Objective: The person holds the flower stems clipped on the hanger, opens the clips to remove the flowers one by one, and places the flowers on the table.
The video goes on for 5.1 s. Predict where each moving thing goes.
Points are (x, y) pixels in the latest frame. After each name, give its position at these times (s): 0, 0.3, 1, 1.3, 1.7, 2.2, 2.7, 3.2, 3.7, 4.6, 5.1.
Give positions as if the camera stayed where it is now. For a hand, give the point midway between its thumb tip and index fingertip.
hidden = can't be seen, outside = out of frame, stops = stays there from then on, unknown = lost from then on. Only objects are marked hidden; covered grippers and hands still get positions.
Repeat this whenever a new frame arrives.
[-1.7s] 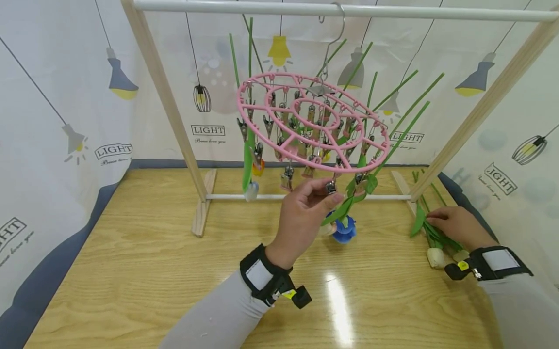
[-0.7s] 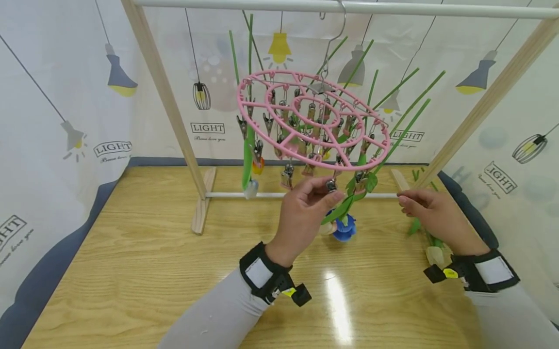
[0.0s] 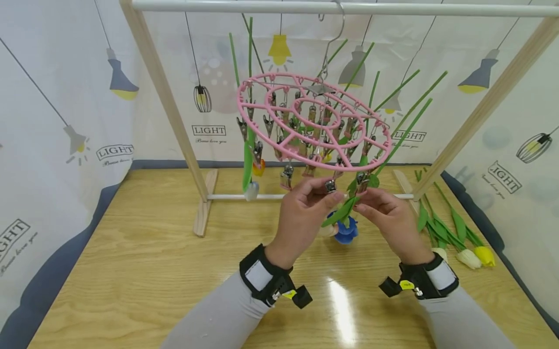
pale pink tulip: (351, 202) (351, 203) (351, 205) (351, 206) (353, 208) (354, 204) (350, 207) (349, 207) (348, 207) (348, 210) (356, 214)
left hand: (337, 188) (336, 188) (330, 179) (326, 180) (341, 197) (344, 190) (341, 191) stops
right hand: (355, 198) (348, 202) (349, 205) (346, 207) (343, 212) (338, 215) (336, 219) (336, 219) (336, 220) (336, 222) (343, 223)

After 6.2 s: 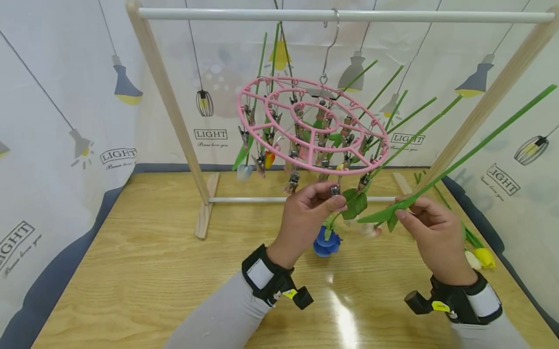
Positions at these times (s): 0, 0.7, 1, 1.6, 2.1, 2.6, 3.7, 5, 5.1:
pale pink tulip: (407, 203) (442, 181) (431, 189) (421, 206) (415, 218) (412, 220) (417, 223) stops
right hand: (392, 206) (428, 187) (424, 192) (415, 206) (409, 213) (406, 216) (382, 199) (345, 201) (346, 203)

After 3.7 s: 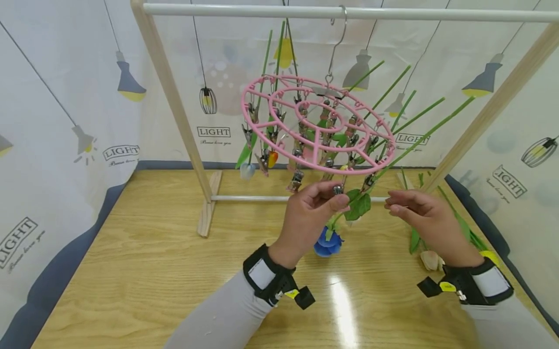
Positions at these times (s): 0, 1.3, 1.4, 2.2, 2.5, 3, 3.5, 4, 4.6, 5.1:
left hand: (343, 191) (342, 190) (341, 190) (333, 182) (333, 183) (357, 200) (350, 190) (349, 194) (346, 196) (345, 199)
right hand: (386, 199) (349, 201) (350, 203) (355, 209) (351, 209) (348, 213) (342, 217) (338, 218) (336, 222) (336, 223)

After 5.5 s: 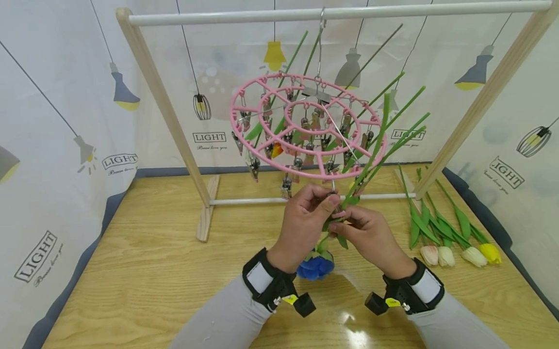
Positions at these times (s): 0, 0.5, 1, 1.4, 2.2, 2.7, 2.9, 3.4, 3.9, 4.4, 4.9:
blue rose: (348, 204) (348, 205) (347, 208) (349, 207) (392, 202) (407, 191) (407, 193) (405, 205) (403, 213) (399, 217) (391, 272)
right hand: (329, 222) (332, 224) (334, 224) (340, 222) (378, 212) (401, 196) (403, 197) (402, 208) (400, 218) (402, 219) (406, 207)

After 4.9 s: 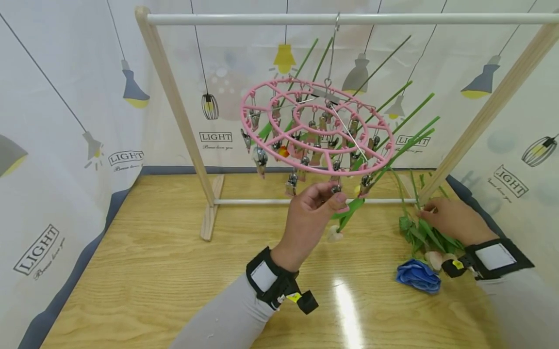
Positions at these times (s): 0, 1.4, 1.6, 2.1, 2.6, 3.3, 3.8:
pale pink tulip: (359, 202) (356, 206) (356, 206) (356, 208) (357, 210) (350, 212) (350, 211)
right hand: (410, 212) (350, 208) (350, 210) (349, 210) (349, 211) (339, 222) (339, 224)

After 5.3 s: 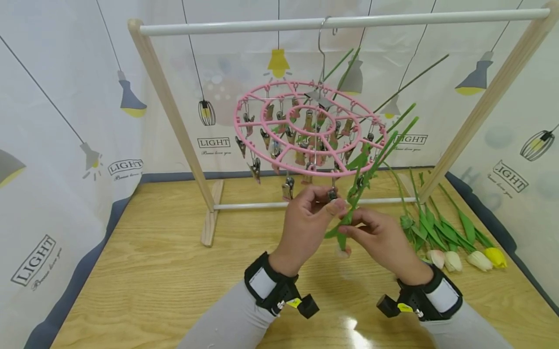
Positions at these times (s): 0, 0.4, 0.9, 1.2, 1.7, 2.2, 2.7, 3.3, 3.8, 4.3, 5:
pale pink tulip: (349, 213) (356, 215) (380, 207) (394, 196) (395, 199) (386, 210) (383, 216) stops
right hand: (340, 225) (345, 228) (371, 215) (384, 200) (388, 202) (383, 204) (379, 212) (383, 200) (384, 184) (362, 173) (366, 172)

